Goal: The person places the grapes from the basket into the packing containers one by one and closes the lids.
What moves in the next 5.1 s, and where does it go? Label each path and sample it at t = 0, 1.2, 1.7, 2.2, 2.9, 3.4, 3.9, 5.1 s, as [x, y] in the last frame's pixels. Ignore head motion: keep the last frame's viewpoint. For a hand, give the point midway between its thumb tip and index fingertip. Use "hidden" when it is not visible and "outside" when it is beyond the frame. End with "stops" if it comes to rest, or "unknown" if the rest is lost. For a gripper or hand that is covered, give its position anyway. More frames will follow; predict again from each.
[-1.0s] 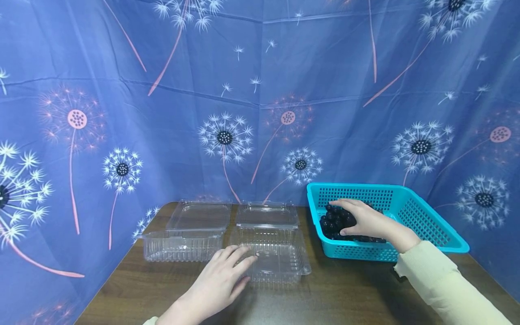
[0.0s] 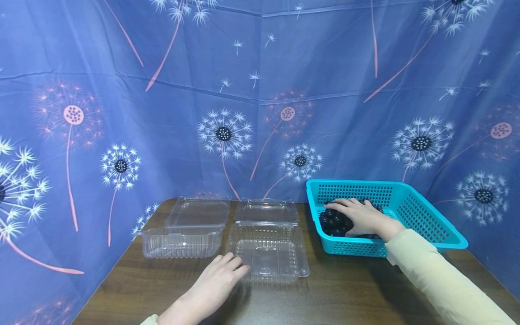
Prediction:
bunch of black grapes: [337, 221] [338, 220] [338, 220] [339, 221] [340, 216] [342, 209] [345, 205] [343, 198]
right hand: [342, 222] [338, 226] [338, 227] [339, 226] [345, 218] [348, 212] [354, 204] [355, 193]

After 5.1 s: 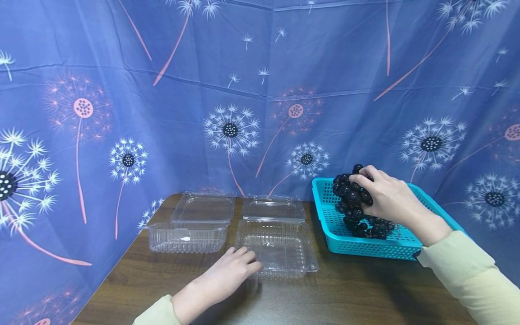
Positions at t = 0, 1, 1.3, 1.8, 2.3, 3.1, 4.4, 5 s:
bunch of black grapes: [352, 198] [347, 195] [343, 195] [336, 200] [328, 209] [313, 232] [294, 237] [283, 240]
right hand: [364, 193] [362, 192] [359, 197] [352, 202] [341, 211] [329, 237] [301, 242] [288, 241]

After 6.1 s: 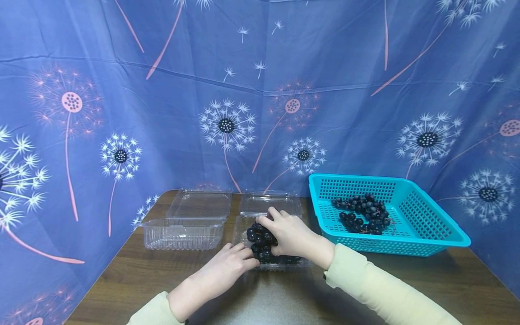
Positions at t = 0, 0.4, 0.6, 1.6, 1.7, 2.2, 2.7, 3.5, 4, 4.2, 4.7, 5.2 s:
right hand: [268, 239] [264, 238] [262, 239] [259, 245] [259, 245] [263, 245] [277, 238] [304, 244] [317, 254] [319, 254] [317, 255] [316, 259]

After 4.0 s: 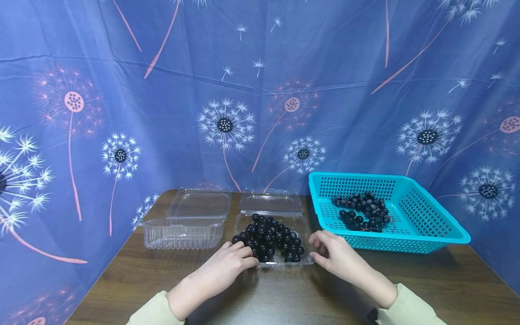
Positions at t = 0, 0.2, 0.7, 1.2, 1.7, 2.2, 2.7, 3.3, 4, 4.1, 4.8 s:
left hand: [257, 268] [257, 269] [256, 269] [257, 269] [260, 270] [265, 262] [267, 246] [263, 221] [261, 182] [261, 179] [255, 170]
right hand: [316, 252] [318, 253] [317, 254] [315, 258] stops

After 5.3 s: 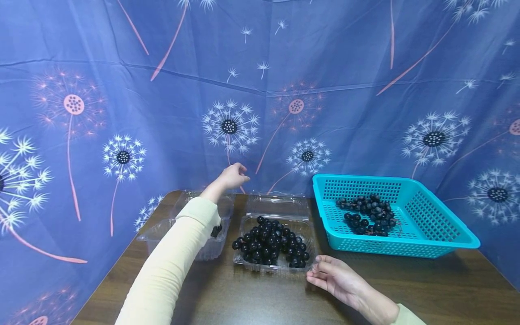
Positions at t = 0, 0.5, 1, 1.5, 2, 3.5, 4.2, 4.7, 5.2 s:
left hand: [252, 175] [249, 184] [252, 196] [254, 203] [254, 205] [251, 197] [250, 192] [250, 187] [249, 184]

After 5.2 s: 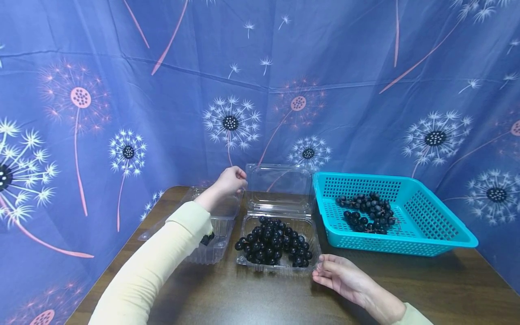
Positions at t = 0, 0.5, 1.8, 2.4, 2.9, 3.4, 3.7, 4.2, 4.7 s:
clear plastic clamshell container: [279, 226] [279, 226] [279, 229] [280, 232] [280, 236] [281, 238] stops
left hand: [250, 182] [250, 181] [250, 189] [248, 200] [246, 212] [247, 223] [244, 231] [242, 241] [242, 249]

